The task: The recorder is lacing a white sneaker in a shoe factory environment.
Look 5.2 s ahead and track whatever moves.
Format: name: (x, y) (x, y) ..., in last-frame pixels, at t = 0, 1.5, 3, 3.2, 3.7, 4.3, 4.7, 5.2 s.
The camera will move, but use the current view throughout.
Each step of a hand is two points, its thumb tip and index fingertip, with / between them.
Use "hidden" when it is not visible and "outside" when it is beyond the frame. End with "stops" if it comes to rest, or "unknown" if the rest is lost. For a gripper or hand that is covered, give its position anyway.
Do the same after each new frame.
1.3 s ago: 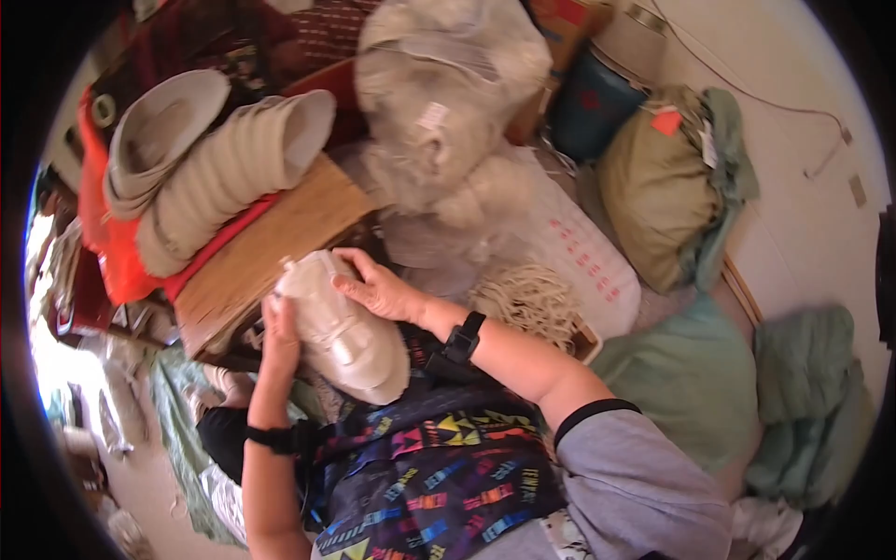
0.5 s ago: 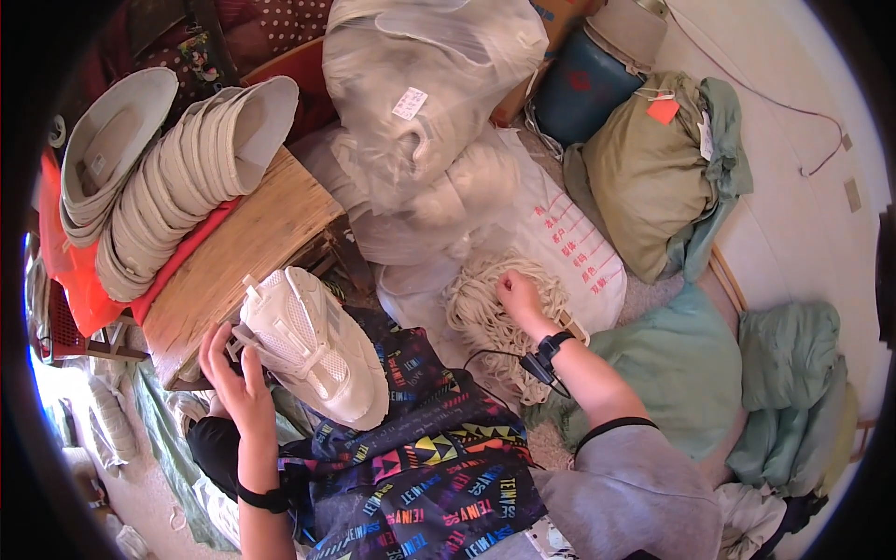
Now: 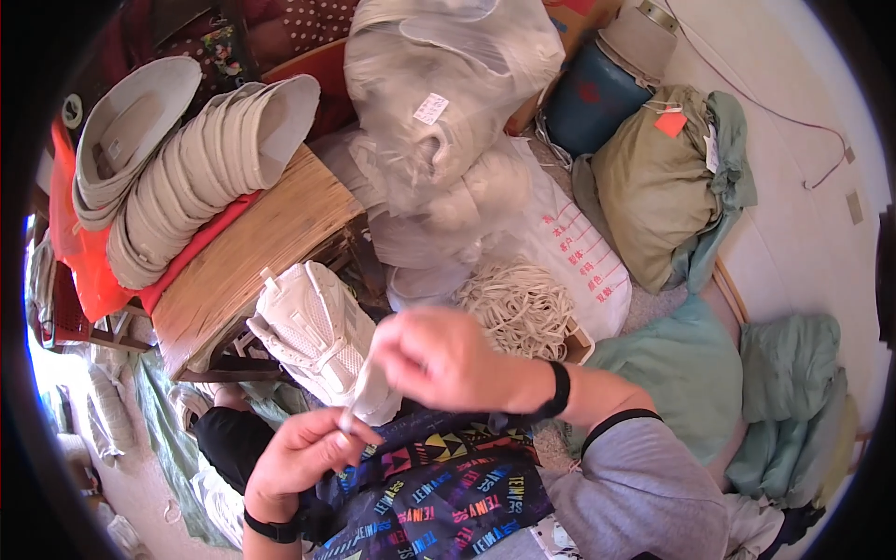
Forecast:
white shoelace: (361, 392) (364, 346) (354, 338) (352, 335) (353, 331) (359, 333) (364, 326) (367, 322)
left hand: (351, 445)/(369, 432) (357, 365)/(370, 377) (332, 370)/(313, 350) (325, 361)/(310, 344) (327, 355)/(318, 335) (258, 447)/(262, 445) (287, 398)/(278, 377) (236, 414)/(233, 398)
right hand: (384, 358)/(388, 348) (347, 358)/(341, 352) (346, 341)/(350, 331) (339, 345)/(344, 335) (341, 336)/(344, 327) (377, 334)/(382, 322) (402, 302)/(403, 296) (496, 211)/(491, 204)

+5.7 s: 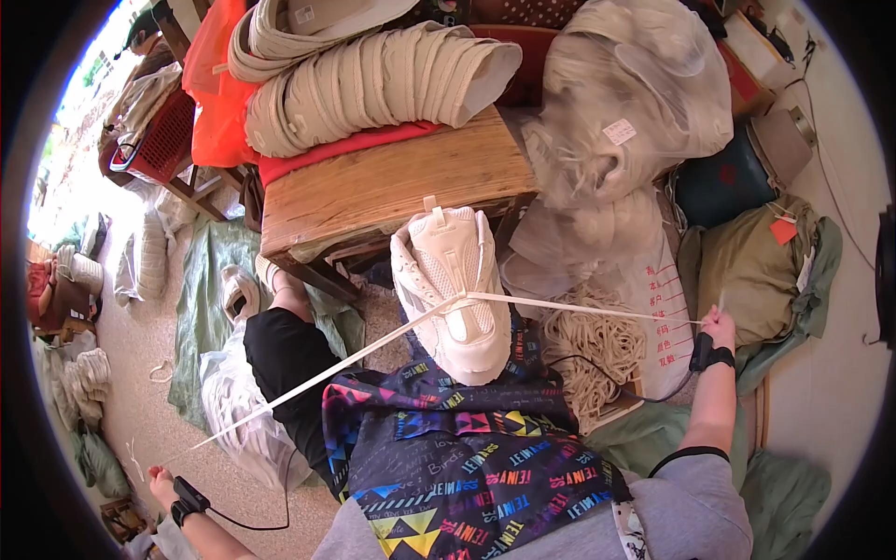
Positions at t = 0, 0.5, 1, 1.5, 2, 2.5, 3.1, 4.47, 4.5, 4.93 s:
left hand: (158, 462)/(156, 459) (215, 345)/(224, 333) (428, 310)/(422, 323) (432, 317)/(436, 339) (429, 314)/(430, 338) (427, 319)/(431, 286) (437, 315)/(422, 306) (464, 290)/(465, 278) (463, 291)/(466, 279) (460, 297)/(471, 278)
right hand: (710, 310)/(711, 304) (616, 281)/(611, 273) (496, 286)/(495, 293) (496, 273)/(495, 288) (489, 297)/(500, 316) (484, 292)/(502, 296) (481, 305)/(494, 307) (489, 306)/(481, 274) stops

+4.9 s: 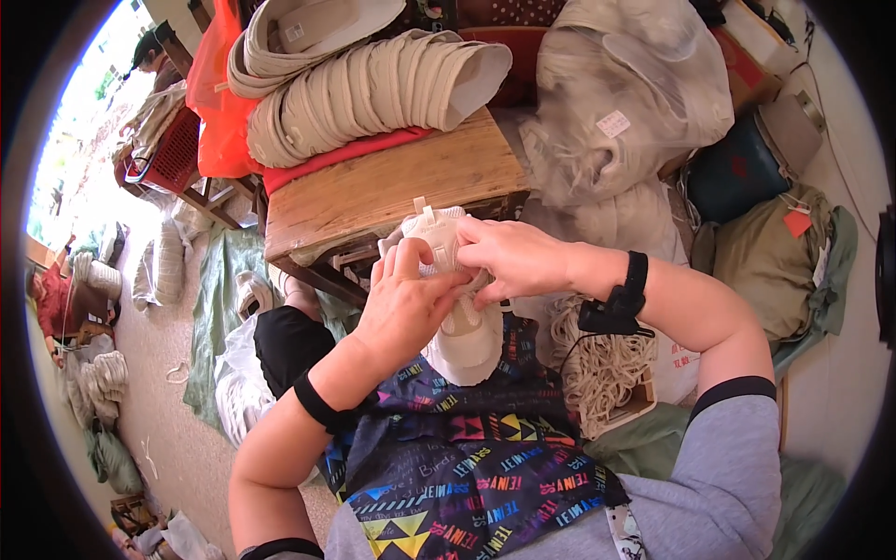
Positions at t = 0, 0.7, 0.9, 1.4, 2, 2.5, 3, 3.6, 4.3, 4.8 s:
white sneaker: (459, 297) (455, 299) (457, 301) (451, 304) (447, 294) (442, 298) stops
white shoelace: (469, 291) (463, 285) (464, 287) (452, 297) (451, 291) (438, 276) (431, 278) (367, 234) (413, 279) (430, 283)
left hand: (451, 296)/(463, 277) (448, 291)/(459, 279) (451, 287)/(456, 278) (461, 284)/(454, 276) (436, 300)/(427, 284) (419, 279)/(422, 274) (415, 274)/(406, 263) (424, 272)/(454, 262) (366, 290)/(374, 299) (397, 319)/(404, 324)
right hand: (481, 304)/(477, 270) (479, 306)/(482, 276) (476, 306)/(479, 280) (474, 302)/(477, 277) (452, 252)/(450, 258) (441, 265)/(428, 261) (423, 273)/(418, 270) unknown

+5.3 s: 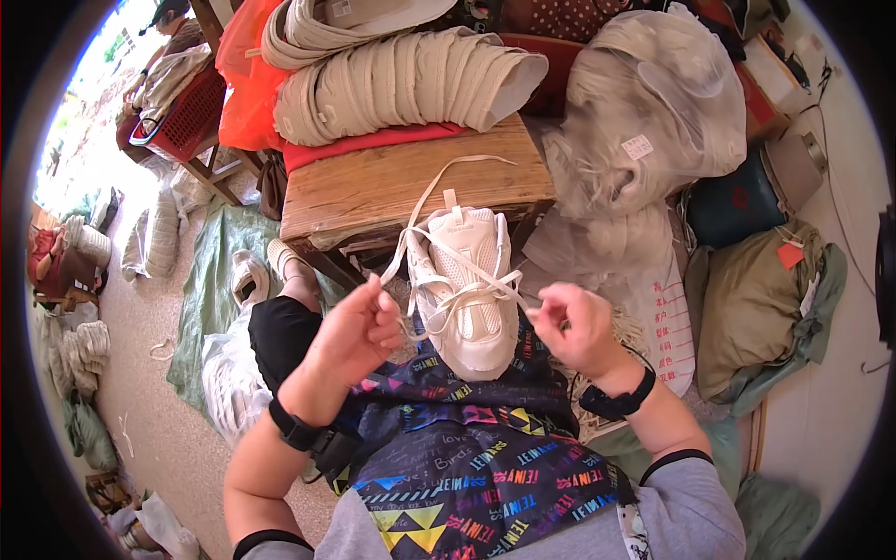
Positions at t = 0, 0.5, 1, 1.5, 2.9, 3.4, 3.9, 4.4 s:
white shoelace: (459, 284) (424, 218) (395, 202) (464, 291) (472, 295) stops
left hand: (376, 274)/(384, 303) outside/(164, 3) (190, 59)/(222, 53) (168, 301)/(165, 296) (439, 301)/(443, 330) (442, 298)/(431, 317) (432, 305)/(442, 283) (442, 302)/(434, 289)
right hand: (534, 317)/(542, 300) (486, 384)/(485, 367) (457, 250)/(443, 228) (682, 168)/(676, 160) (510, 284)/(509, 298) (502, 288)/(511, 296) (507, 282)/(494, 259) (495, 285)/(497, 271)

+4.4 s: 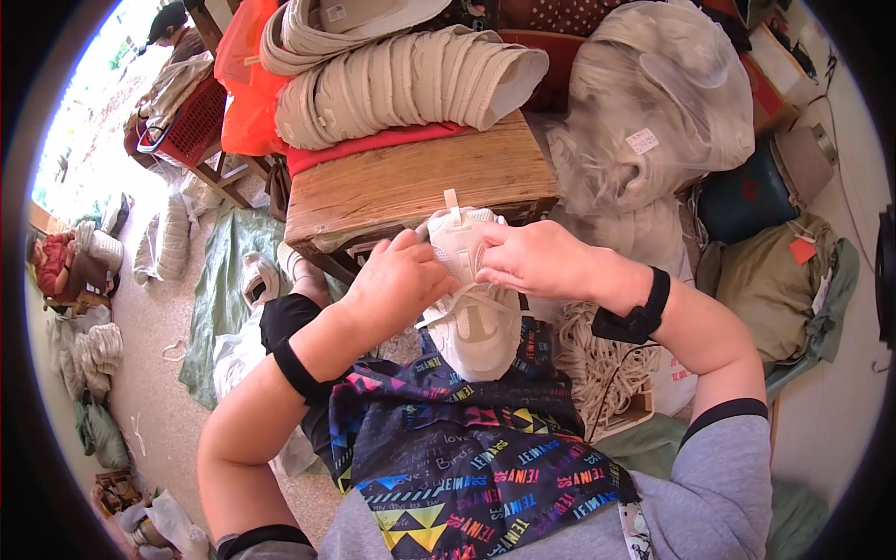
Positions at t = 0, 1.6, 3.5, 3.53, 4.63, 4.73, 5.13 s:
white sneaker: (470, 294) (459, 278) (464, 289) (467, 287) (464, 294) stops
white shoelace: (473, 297) (558, 250) (441, 236) (444, 238) (454, 285) (474, 281) (458, 278)
left hand: (443, 302)/(435, 290) (517, 321)/(529, 331) (350, 130)/(352, 209) (336, 102)/(343, 186) (168, 317)/(167, 310) (158, 325)/(155, 318) (255, 273)/(247, 254)

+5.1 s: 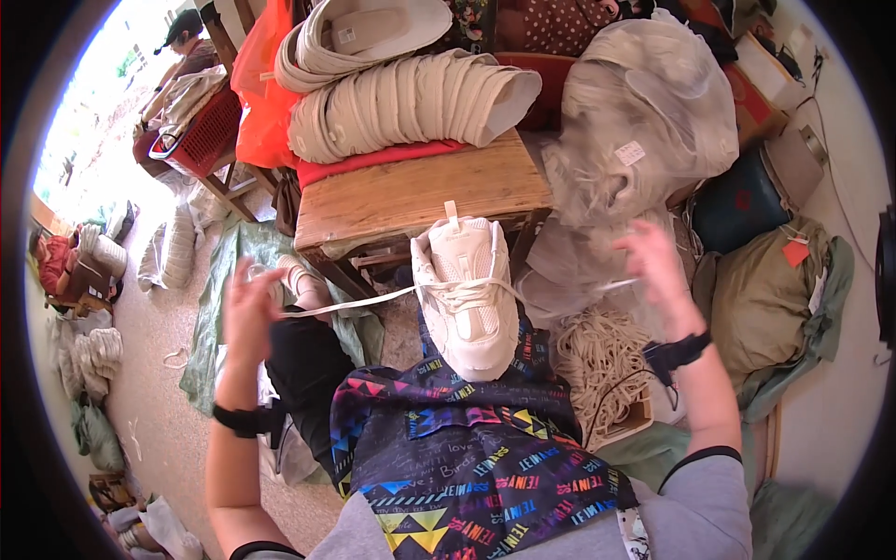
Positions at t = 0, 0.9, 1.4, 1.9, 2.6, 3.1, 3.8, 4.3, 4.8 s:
white shoelace: (459, 288) (472, 294) (470, 299) (470, 299) (478, 297) (476, 295) (448, 270) (496, 261) (488, 279)
left hand: (265, 276)/(257, 259) (436, 298)/(434, 310) (432, 298)/(425, 290) (431, 299)/(428, 285) (459, 262)/(455, 268) (444, 256)/(451, 260) (378, 170)/(389, 165) (447, 303)/(442, 292) (309, 239)/(323, 223)
right hand: (632, 237)/(631, 225) (509, 281)/(517, 287) (513, 279)/(510, 274) (515, 283)/(507, 267) (513, 291)/(510, 270) (486, 269)/(494, 267) (447, 213)/(433, 220) (699, 77)/(684, 73) (676, 135)/(666, 133)

